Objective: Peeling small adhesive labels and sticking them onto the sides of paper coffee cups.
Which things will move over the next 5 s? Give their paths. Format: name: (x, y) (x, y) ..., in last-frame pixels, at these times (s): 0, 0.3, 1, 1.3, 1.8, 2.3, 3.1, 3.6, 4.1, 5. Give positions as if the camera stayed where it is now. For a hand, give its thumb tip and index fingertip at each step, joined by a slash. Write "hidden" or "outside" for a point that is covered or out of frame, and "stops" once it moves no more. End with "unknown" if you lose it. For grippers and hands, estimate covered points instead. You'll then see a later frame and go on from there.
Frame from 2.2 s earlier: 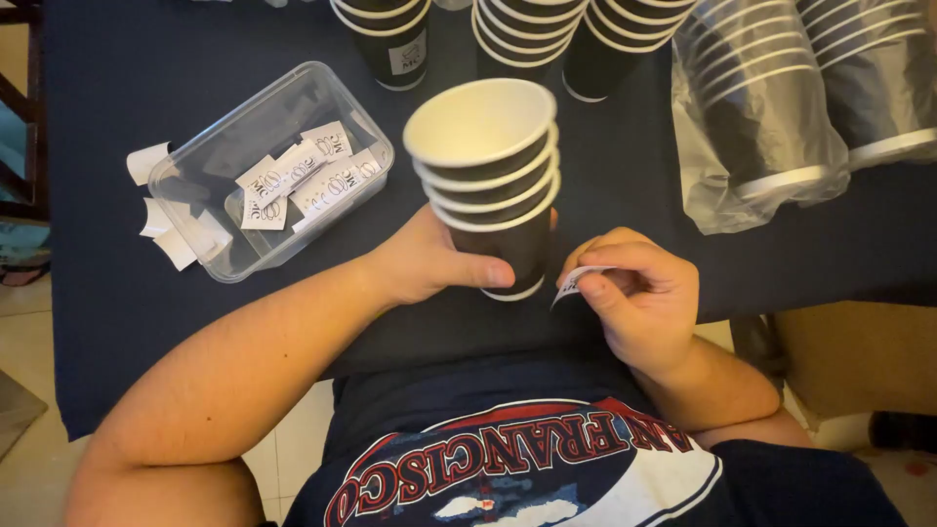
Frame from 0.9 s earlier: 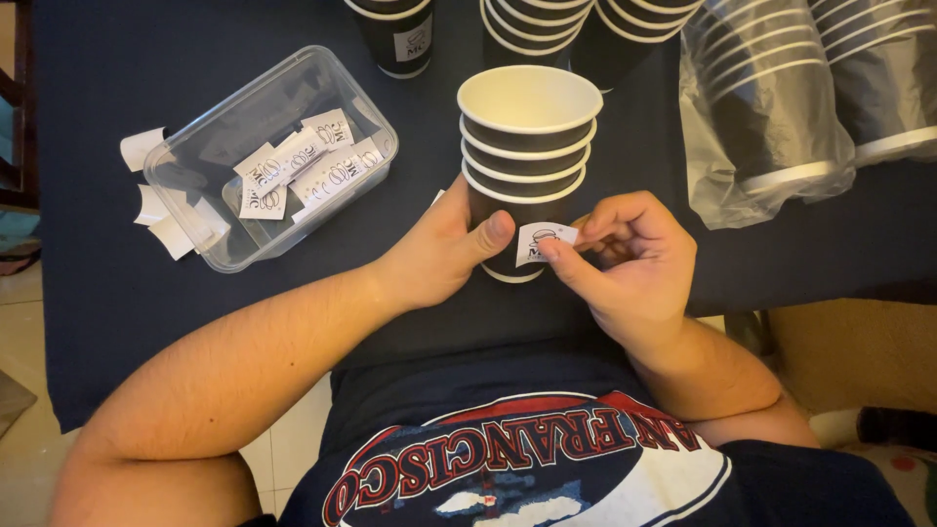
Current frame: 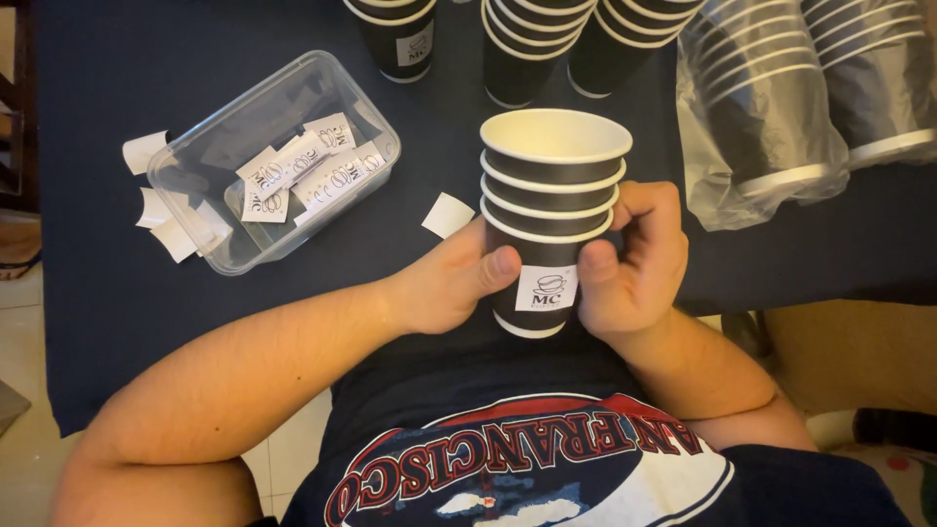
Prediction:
black paper cup: (540, 275) (535, 262) (539, 266) (528, 268) (511, 318) (507, 348) (510, 327) hidden hidden hidden
black paper cup: (549, 203) (545, 186) (549, 204) (548, 186) (574, 252) (596, 289) (724, 294) (542, 221) (530, 211) (557, 232)
black paper cup: (552, 179) (547, 160) (553, 181) (555, 159) (595, 232) (622, 272) (890, 281) (545, 208) (535, 203) (550, 227)
black paper cup: (555, 141) (551, 126) (558, 139) (562, 129) (618, 211) (652, 258) outside (605, 210) (590, 198) (561, 170)
white MC logo label: (546, 288) (537, 273) (548, 273) (525, 274) (507, 321) (511, 351) (467, 315) hidden hidden hidden
left hand: (528, 249)/(575, 200) (510, 225)/(558, 186) (506, 235)/(553, 182) (487, 211)/(567, 228) (501, 245)/(566, 311) (517, 260)/(570, 317) (493, 425)/(558, 287) unknown
right hand: (604, 255)/(617, 232) (563, 257)/(609, 217) (517, 277)/(619, 219) (605, 234)/(644, 227) (614, 315)/(581, 141) (582, 352)/(613, 166) (797, 343)/(871, 167) (531, 260)/(656, 145) (521, 248)/(649, 140) (514, 236)/(634, 134)

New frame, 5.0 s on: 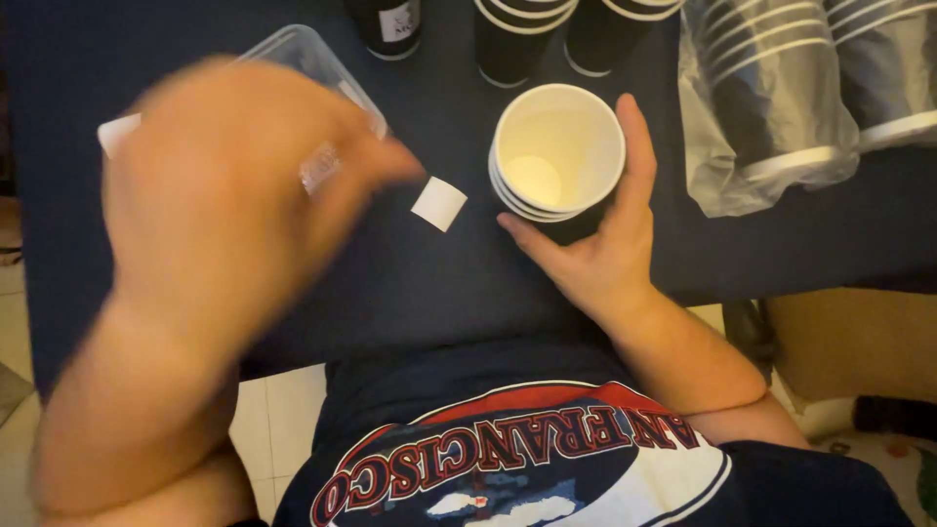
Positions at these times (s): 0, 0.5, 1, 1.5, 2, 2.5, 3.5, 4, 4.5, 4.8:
black paper cup: (553, 217) (551, 215) (554, 222) (551, 220) (547, 217) (529, 182) stops
black paper cup: (546, 211) (550, 211) (547, 216) (546, 214) (543, 211) (527, 174) stops
black paper cup: (558, 151) (564, 147) (563, 153) (563, 153) (558, 149) (537, 112) stops
white MC logo label: hidden hidden hidden hidden hidden hidden (490, 249) (516, 241) (514, 257) (507, 271)
white MC logo label: hidden hidden hidden hidden hidden hidden hidden (445, 233) (410, 201) (410, 201)
left hand: (400, 168)/(367, 146) (261, 147)/(278, 152) (394, 412)/(400, 403) (283, 148)/(285, 133) (304, 155)/(263, 134) (278, 160)/(268, 156) (434, 276)/(449, 269) (434, 252)/(430, 258) (483, 269)/(492, 261) (494, 262)/(487, 258)
right hand: (510, 220)/(635, 112) (515, 219)/(637, 109) (515, 222)/(635, 114) (515, 222)/(633, 113) (512, 224)/(630, 113) (521, 201)/(588, 104) (510, 294)/(544, 239) (536, 241)/(523, 238) (516, 268)/(521, 261) (503, 274)/(501, 267)

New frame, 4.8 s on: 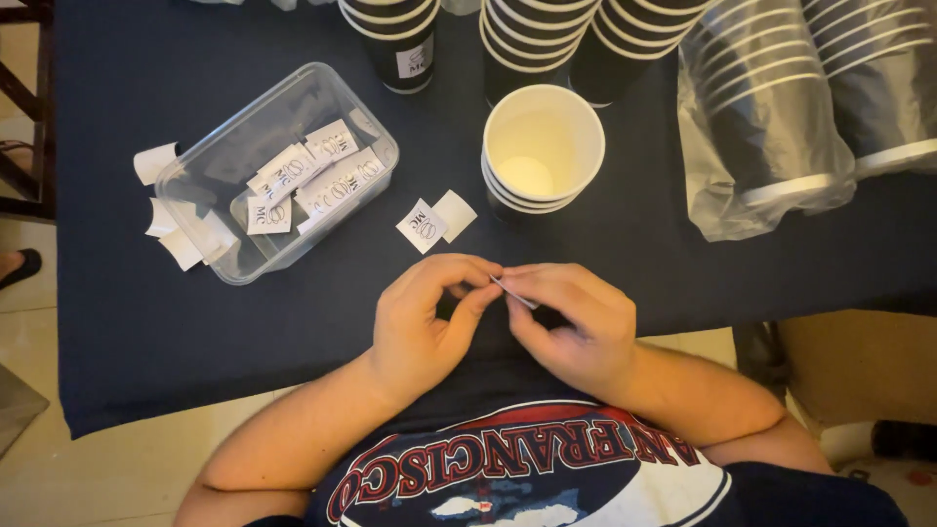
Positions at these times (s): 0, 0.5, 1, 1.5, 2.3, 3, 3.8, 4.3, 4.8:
white MC logo label: (512, 291) (513, 302) (506, 295) (506, 298) (511, 315) (503, 321) (514, 328) (527, 315) (501, 331)
left hand: (501, 282)/(493, 279) (502, 292)/(496, 292) (501, 297)/(499, 299) (502, 300)/(499, 302) (500, 301)/(496, 299) (488, 301)/(487, 301) (506, 318)/(510, 312) (492, 319)/(506, 316) (501, 310)/(489, 308)
right hand: (509, 294)/(507, 287) (512, 305)/(507, 305) (506, 309)/(504, 306) (508, 317)/(506, 313) (502, 316)/(504, 307) (507, 345)/(497, 316) (503, 331)/(504, 304) (505, 324)/(509, 286) (497, 329)/(500, 304)

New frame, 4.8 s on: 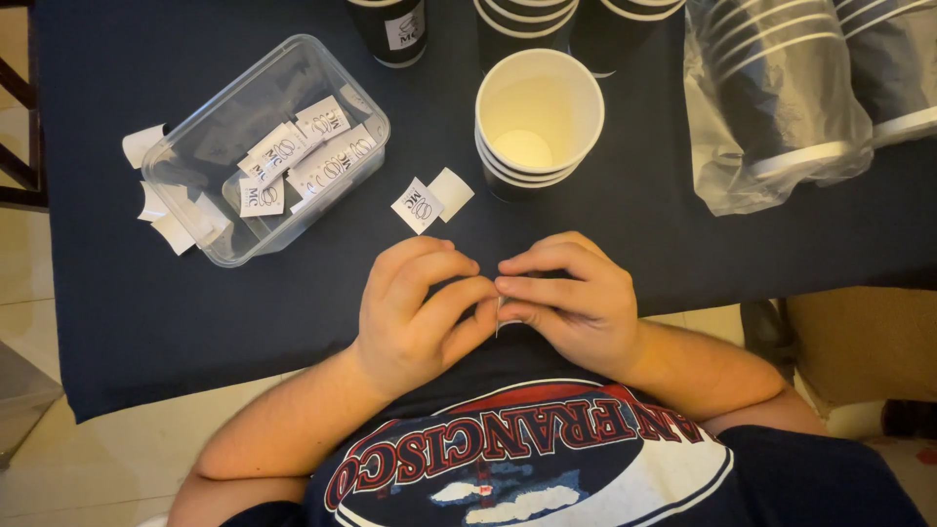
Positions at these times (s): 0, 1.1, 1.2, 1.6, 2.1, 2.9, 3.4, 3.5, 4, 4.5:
black paper cup: (523, 186) (523, 186) (524, 183) (527, 220) (514, 201) (518, 196) (516, 198) (516, 198) (517, 204) (517, 214)
black paper cup: (529, 177) (529, 177) (529, 176) (529, 137) (514, 109) (542, 115) (523, 121) (523, 123) (524, 135) (526, 166)
black paper cup: (540, 114) (540, 114) (540, 113) (530, 102) (515, 79) (554, 85) (526, 82) (527, 84) (530, 89) (531, 109)
white MC logo label: (499, 309) (609, 234) (610, 231) (604, 240) (576, 260) (558, 244) (545, 226) stops
left hand: (499, 288)/(486, 286) (539, 227)/(466, 81) (547, 213)/(484, 85) (508, 209)/(547, 132) (462, 149)/(539, 140) (471, 146)/(520, 153) (497, 185)/(508, 120) (497, 188)/(507, 120) (497, 196)/(501, 119) (511, 225)/(493, 121)
right hand: (496, 307)/(497, 281) (611, 235)/(615, 234) (615, 238)/(610, 230) (610, 244)/(607, 209) (587, 256)/(601, 249) (569, 242)/(582, 234) (555, 224)/(608, 224) (552, 225)/(607, 227) (551, 227)/(613, 236) (529, 238)/(603, 235)

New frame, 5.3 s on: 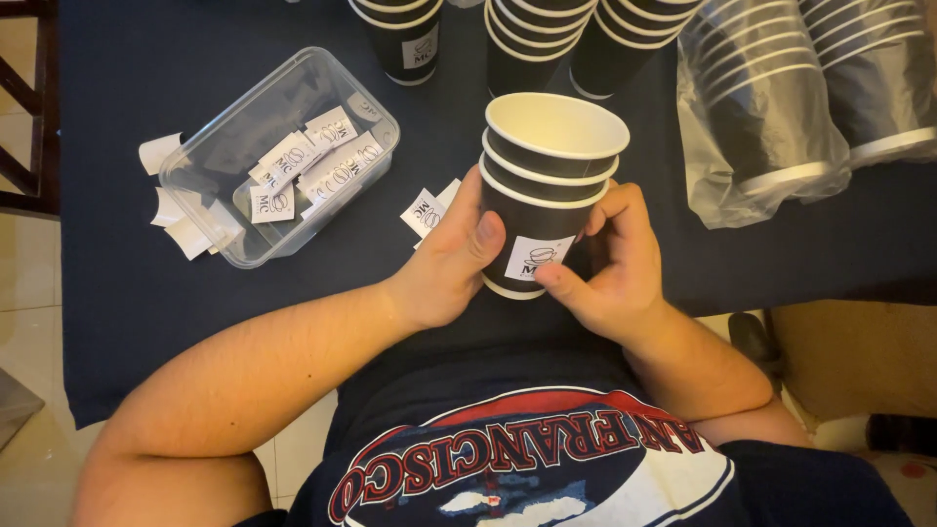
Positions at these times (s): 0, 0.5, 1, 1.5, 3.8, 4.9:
black paper cup: (533, 239) (539, 260) (528, 228) (539, 242) hidden hidden
black paper cup: (548, 168) (556, 210) (544, 145) (556, 170) (589, 256) (560, 314)
black paper cup: (556, 127) (569, 156) (550, 117) (564, 136) (659, 244) (627, 282)
white MC logo label: (537, 259) (543, 277) (532, 246) (545, 260) hidden hidden
left hand: (492, 215)/(522, 146) (512, 244)/(524, 155) (491, 210)/(524, 156) (507, 220)/(528, 158) unknown
right hand: (540, 270)/(594, 235) (550, 266)/(609, 232) (520, 276)/(595, 231) (557, 252)/(609, 236) (610, 293)/(675, 167) (626, 343)/(604, 210)

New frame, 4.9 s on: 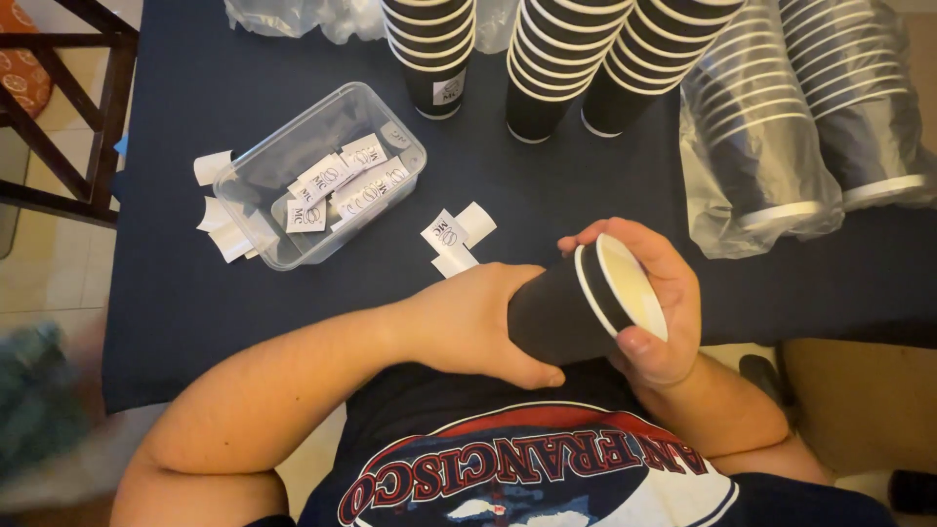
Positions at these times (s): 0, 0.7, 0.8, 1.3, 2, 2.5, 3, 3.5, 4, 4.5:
black paper cup: (564, 310) (521, 362) (507, 337) (425, 267) (524, 171) stops
black paper cup: (627, 290) (593, 362) (571, 337) (609, 260) (611, 158) (618, 163) stops
blank white backing paper: (474, 222) (474, 222) (474, 222) hidden hidden hidden (400, 287) (236, 248) hidden hidden
blank white backing paper: (454, 262) (454, 262) (454, 262) (454, 262) (454, 262) (491, 256) (447, 307) (268, 272) hidden hidden
left hand: (561, 381)/(552, 320) (502, 406)/(506, 345) (483, 386)/(489, 316) (434, 337)/(419, 237) (533, 221)/(500, 145) (462, 274)/(476, 261) (436, 349)/(433, 316) (254, 294)/(247, 268) (316, 205)/(316, 177) (329, 177)/(332, 175)
right hand: (624, 345)/(607, 225) (596, 417)/(586, 324) (570, 387)/(562, 316) (638, 310)/(654, 228) (582, 229)/(599, 158) (558, 283)/(572, 228) (528, 306)/(530, 273) (519, 298)/(520, 268) stops

